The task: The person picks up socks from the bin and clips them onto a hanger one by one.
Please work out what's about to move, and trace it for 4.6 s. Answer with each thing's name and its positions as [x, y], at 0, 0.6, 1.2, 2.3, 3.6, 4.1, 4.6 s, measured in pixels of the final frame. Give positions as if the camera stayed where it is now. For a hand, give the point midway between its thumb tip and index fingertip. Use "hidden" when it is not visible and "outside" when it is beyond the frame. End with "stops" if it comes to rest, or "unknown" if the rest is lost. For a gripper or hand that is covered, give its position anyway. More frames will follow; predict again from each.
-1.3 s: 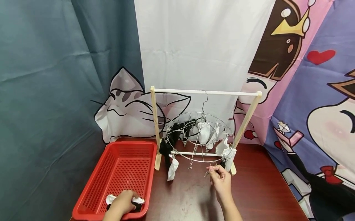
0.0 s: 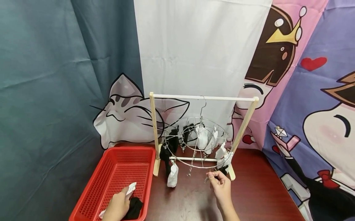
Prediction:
white sock: [123, 195] [131, 194] [130, 190] [194, 198] [223, 173] stops
left hand: [124, 195] [126, 191] [125, 187] [193, 182] [174, 159] [183, 165] [185, 167]
right hand: [205, 175] [204, 176] [204, 176] [199, 177] [216, 170] [203, 173] [201, 172]

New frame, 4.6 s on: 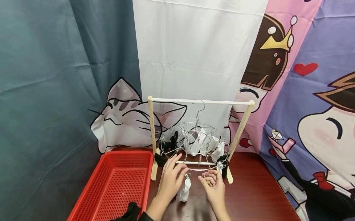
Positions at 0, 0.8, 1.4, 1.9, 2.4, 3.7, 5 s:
black sock: [130, 212] [130, 212] [130, 212] hidden hidden [196, 197] [192, 192]
left hand: [183, 169] [180, 168] [135, 178] unknown

